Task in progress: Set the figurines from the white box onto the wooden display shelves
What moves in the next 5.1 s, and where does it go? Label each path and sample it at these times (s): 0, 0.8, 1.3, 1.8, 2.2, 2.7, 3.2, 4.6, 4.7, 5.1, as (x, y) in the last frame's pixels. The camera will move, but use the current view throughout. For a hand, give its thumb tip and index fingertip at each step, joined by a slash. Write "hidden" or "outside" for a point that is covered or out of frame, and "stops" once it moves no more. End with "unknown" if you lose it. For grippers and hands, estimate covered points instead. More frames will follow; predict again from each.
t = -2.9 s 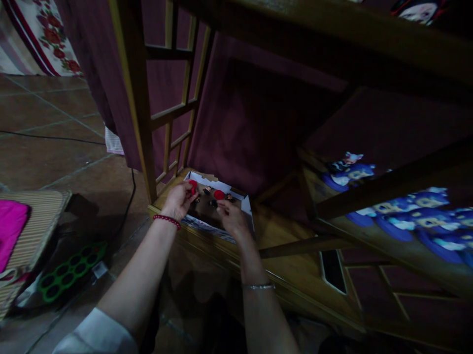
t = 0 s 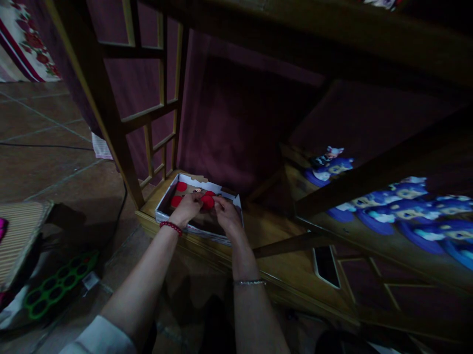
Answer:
dark-haired figurine with red base: (207, 201) (197, 196) (202, 196) (217, 205) (220, 206) (220, 204) (221, 203) (235, 229) (240, 239) hidden
left hand: (206, 204)/(210, 198) (194, 194)/(196, 190) (197, 196)/(200, 189) (212, 206)/(215, 200) (218, 209)/(221, 199) (219, 210)/(222, 195) (220, 209)/(222, 195) (225, 232)/(232, 216) (229, 243)/(237, 223) unknown
right hand: (216, 203)/(210, 197) (202, 218)/(195, 208) (216, 200)/(213, 194) (228, 206)/(228, 202) (227, 207)/(226, 198) (228, 205)/(227, 195) (226, 207)/(226, 194) (239, 229)/(232, 208) (246, 240)/(237, 215) unknown

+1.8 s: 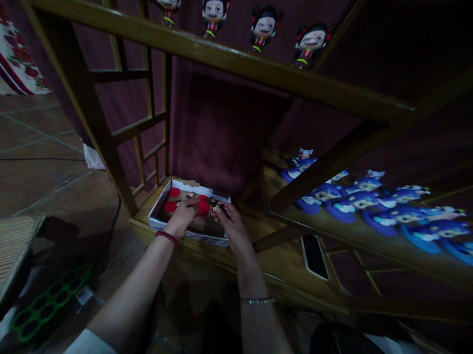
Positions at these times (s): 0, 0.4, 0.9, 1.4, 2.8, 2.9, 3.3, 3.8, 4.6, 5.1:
dark-haired figurine with red base: (207, 207) (209, 208) (209, 206) (210, 205) (217, 226) (219, 234) (219, 328) hidden hidden hidden
left hand: (203, 208)/(205, 203) (207, 211)/(210, 201) (208, 212)/(210, 198) (208, 210)/(211, 197) (208, 229)/(214, 214) (208, 237)/(217, 220) unknown
right hand: (217, 208)/(217, 204) (216, 209)/(215, 200) (217, 206)/(216, 197) (214, 208)/(215, 197) (221, 226)/(215, 208) (225, 234)/(217, 213) unknown

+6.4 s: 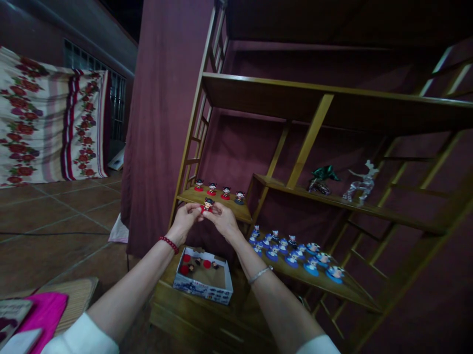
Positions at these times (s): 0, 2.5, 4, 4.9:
dark-haired figurine with red base: (208, 206) (197, 189) stops
left hand: (202, 210)/(201, 208) (196, 198)/(194, 193) (197, 199)/(196, 193) (195, 216)/(195, 199)
right hand: (203, 213)/(205, 206) (195, 194)/(197, 190) unknown

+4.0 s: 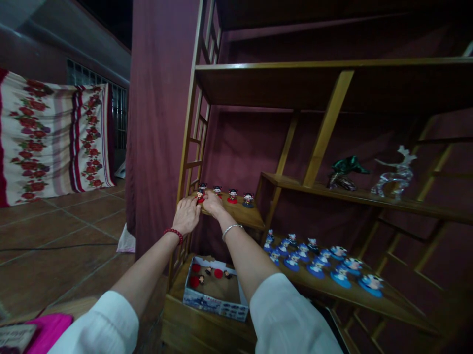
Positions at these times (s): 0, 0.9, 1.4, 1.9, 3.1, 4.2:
left hand: (199, 206)/(199, 199) (198, 226)/(197, 206) (204, 243)/(203, 228) (209, 280)/(210, 278) (217, 294)/(218, 296) (212, 282)/(211, 282)

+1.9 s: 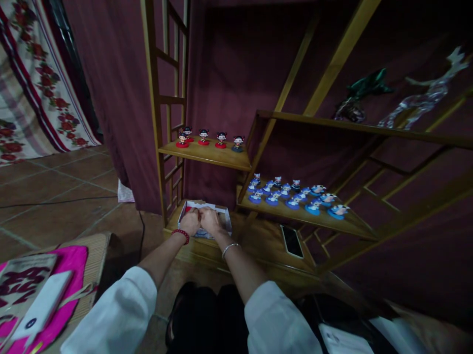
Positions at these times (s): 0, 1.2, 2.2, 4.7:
small dark-haired figurine with red base: (201, 211) (201, 211) (201, 211) (212, 222)
left hand: (199, 216)/(200, 215) (208, 226)/(208, 227) (205, 218)/(204, 218) (213, 220)/(216, 217)
right hand: (202, 215)/(197, 215) (214, 226)/(210, 226) (210, 224)/(208, 223) (215, 218)/(214, 215)

